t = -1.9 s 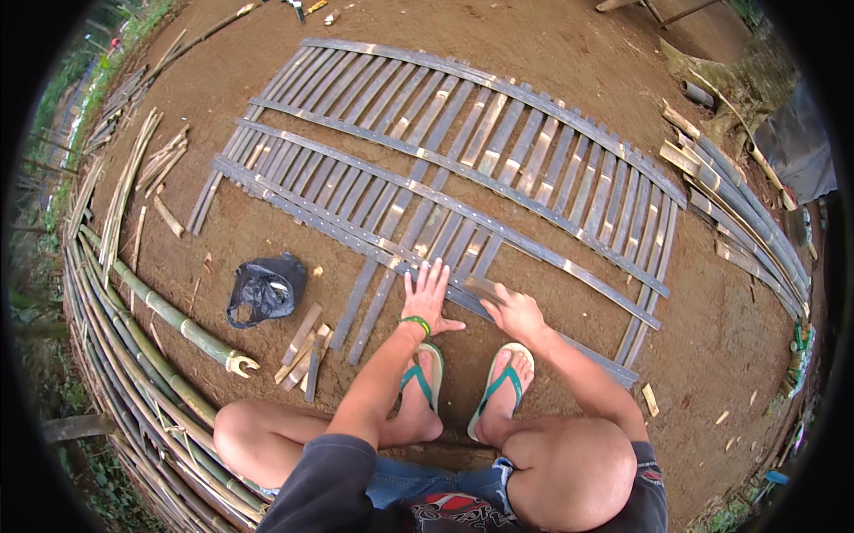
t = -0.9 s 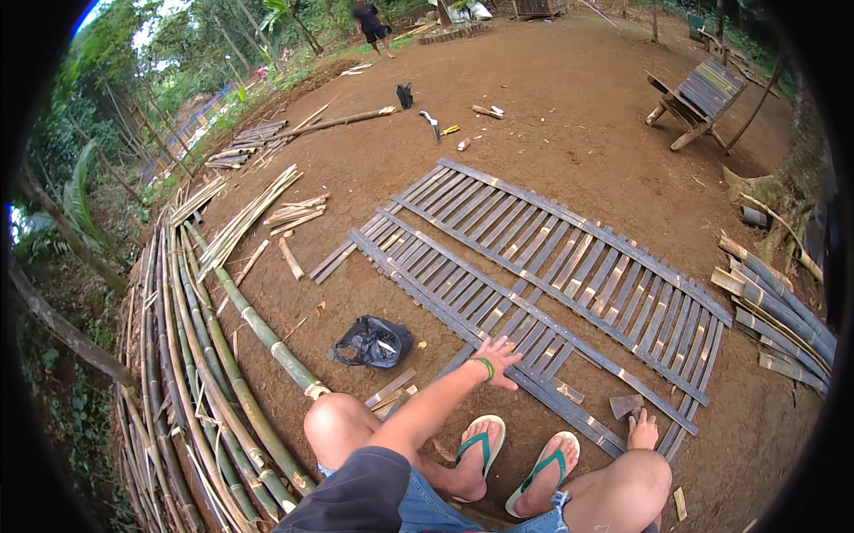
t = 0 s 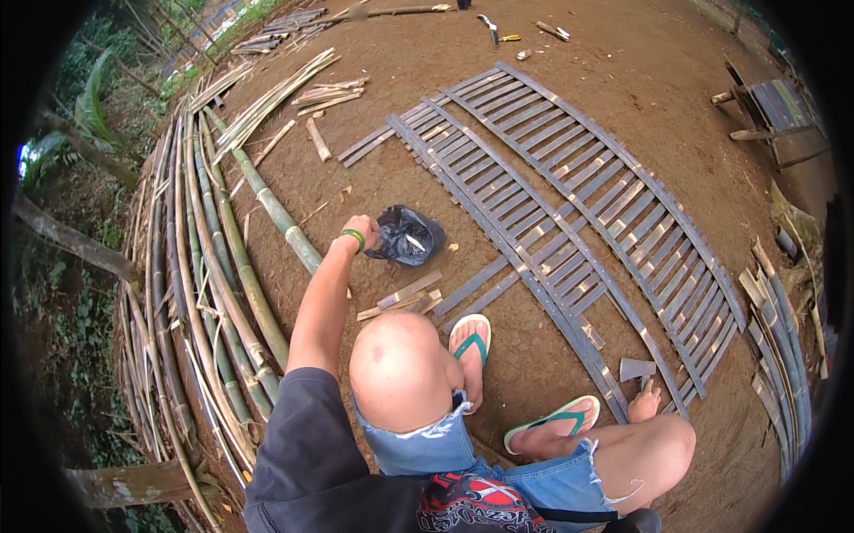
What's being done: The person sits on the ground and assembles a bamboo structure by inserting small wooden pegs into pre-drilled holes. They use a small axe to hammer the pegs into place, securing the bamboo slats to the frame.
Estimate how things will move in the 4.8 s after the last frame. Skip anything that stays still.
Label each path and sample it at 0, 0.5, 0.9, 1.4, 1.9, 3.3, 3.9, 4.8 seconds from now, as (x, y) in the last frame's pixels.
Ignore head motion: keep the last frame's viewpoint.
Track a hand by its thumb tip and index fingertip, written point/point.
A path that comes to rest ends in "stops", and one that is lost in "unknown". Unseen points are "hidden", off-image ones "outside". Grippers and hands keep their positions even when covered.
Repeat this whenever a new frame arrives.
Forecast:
left hand: (375, 236)/(377, 234) (419, 257)/(411, 258) (407, 251)/(405, 251) (418, 257)/(409, 257) (410, 252)/(409, 255) (466, 325)/(463, 307) (473, 318)/(469, 305) (616, 317)/(617, 313)
right hand: (638, 396)/(653, 379) (642, 408)/(657, 389) (640, 404)/(655, 387) (633, 408)/(653, 385) (631, 410)/(654, 386) outside outside (627, 314)/(627, 313)

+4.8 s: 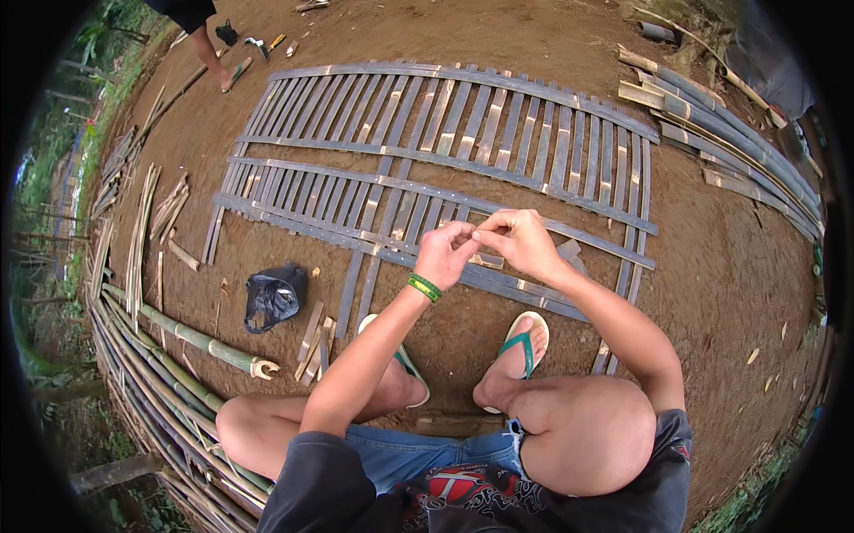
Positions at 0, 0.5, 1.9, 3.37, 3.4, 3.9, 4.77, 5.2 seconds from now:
small axe with wooden handle: (574, 260) (574, 260) (573, 269) (489, 300) (488, 299) (467, 284) (463, 280) (464, 277)
small peg: (474, 233) (449, 280) (440, 269) (451, 263) stops
left hand: (477, 241)/(477, 236) (448, 275)/(446, 275) (442, 271)/(441, 267) (450, 267)/(450, 262) (450, 267)/(449, 263) (452, 272)/(452, 267) stops
right hand: (478, 236)/(481, 233) (464, 291)/(463, 280) (572, 280)/(583, 258) (475, 301)/(490, 296) (474, 301)/(490, 296) (460, 291)/(475, 285) (457, 286)/(466, 275) (457, 285)/(466, 274)

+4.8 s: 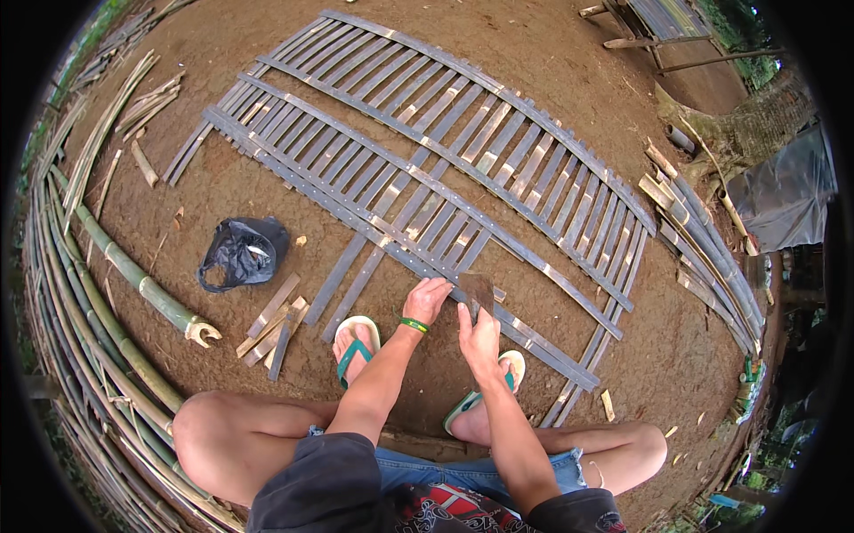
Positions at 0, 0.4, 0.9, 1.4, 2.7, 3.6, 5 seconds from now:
small axe with wooden handle: (476, 305) (476, 302) (474, 307) (480, 313) (484, 313) (482, 299) (497, 319)
left hand: (447, 292)/(449, 286) (446, 291)/(449, 285) (446, 291)/(449, 285) (438, 283)/(437, 265) unknown
right hand: (462, 308)/(471, 298) (461, 306)/(469, 297) (459, 303)/(468, 296) (467, 316)/(474, 318) (467, 306)/(473, 299) (463, 293)/(470, 292) (471, 302)/(485, 292)

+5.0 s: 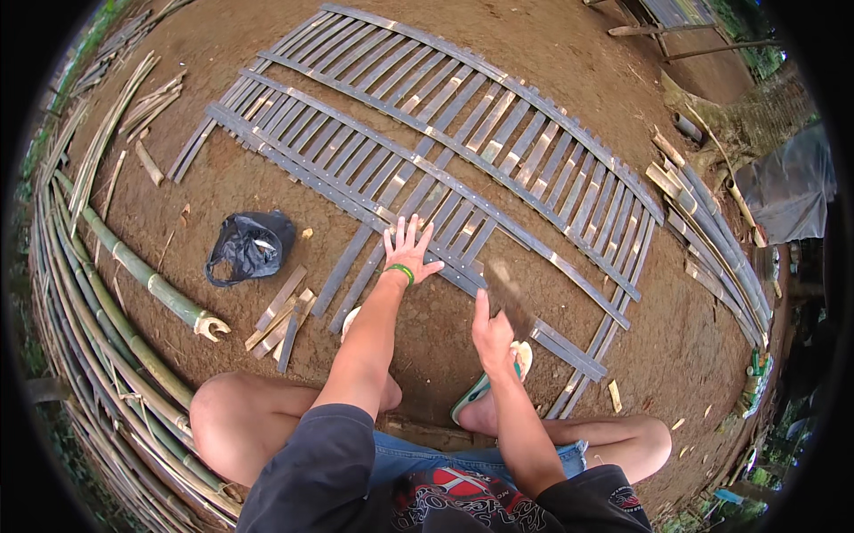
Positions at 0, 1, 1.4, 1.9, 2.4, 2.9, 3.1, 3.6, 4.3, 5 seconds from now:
small axe with wooden handle: (504, 309) (493, 312) (503, 318) (468, 305) (471, 307) (459, 312) (471, 319) (462, 298) (470, 291) (478, 314)
right hand: (478, 291)/(492, 281) (469, 293)/(480, 282) (476, 300)/(484, 294) (455, 296)/(459, 301) (459, 298)/(466, 304) (447, 311)/(457, 316) (454, 317)/(464, 322) (451, 298)/(462, 304) (458, 293)/(472, 297) (468, 312)/(475, 317)

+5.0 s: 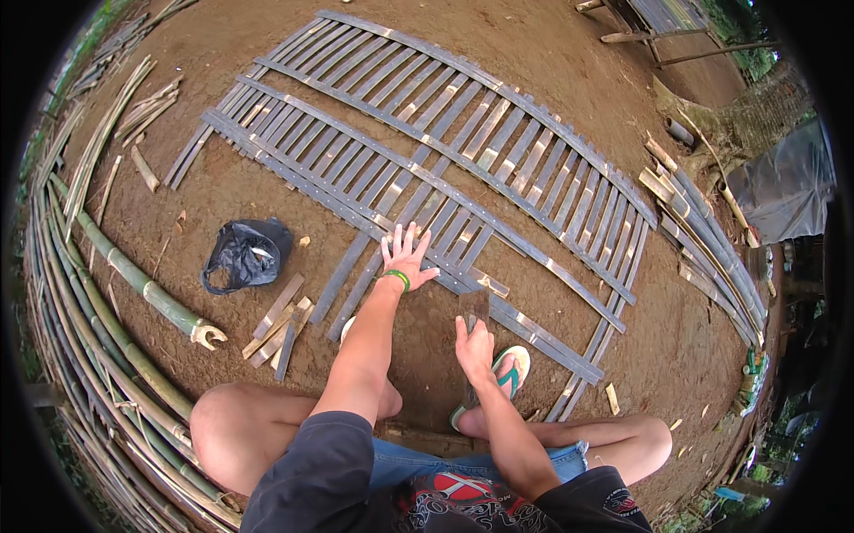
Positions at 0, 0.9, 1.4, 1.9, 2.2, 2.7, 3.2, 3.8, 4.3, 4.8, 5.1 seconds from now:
small axe with wooden handle: (472, 320) (466, 292) (493, 303) (471, 308) (465, 297) (554, 297) (558, 306) stops
right hand: (462, 319)/(469, 323) (454, 294)/(465, 293) (469, 302)/(473, 308) (457, 305)/(463, 303) (459, 293)/(470, 297) (558, 306)/(568, 299) (666, 235)/(667, 226) (618, 210)/(619, 199) (636, 262)/(635, 255) (651, 273)/(652, 267) (653, 281)/(656, 277)

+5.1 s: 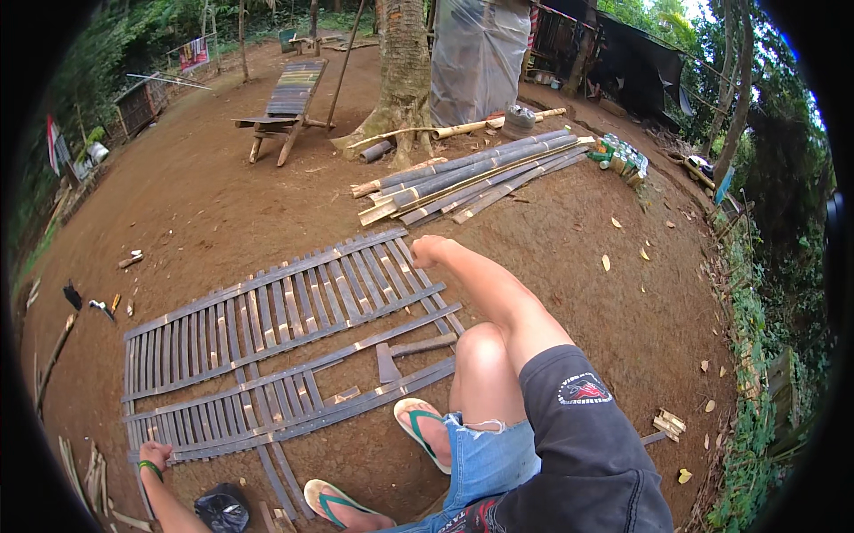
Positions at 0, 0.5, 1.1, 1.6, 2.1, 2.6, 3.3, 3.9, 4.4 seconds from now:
left hand: (167, 448)/(163, 451) (164, 449)/(166, 449) (162, 452)/(167, 456) (167, 462)/(170, 463) (175, 500)/(173, 497) (247, 518)/(245, 520) (228, 517)/(233, 525) (356, 464)/(355, 465) (309, 480)/(283, 478)
right hand: (416, 267)/(419, 261) (423, 272)/(425, 267) (415, 280)/(416, 275) (411, 284)/(414, 279) (406, 285)/(406, 281) (425, 357)/(423, 348) (409, 375)/(408, 362) (366, 464)/(367, 457) (379, 399)/(383, 397)

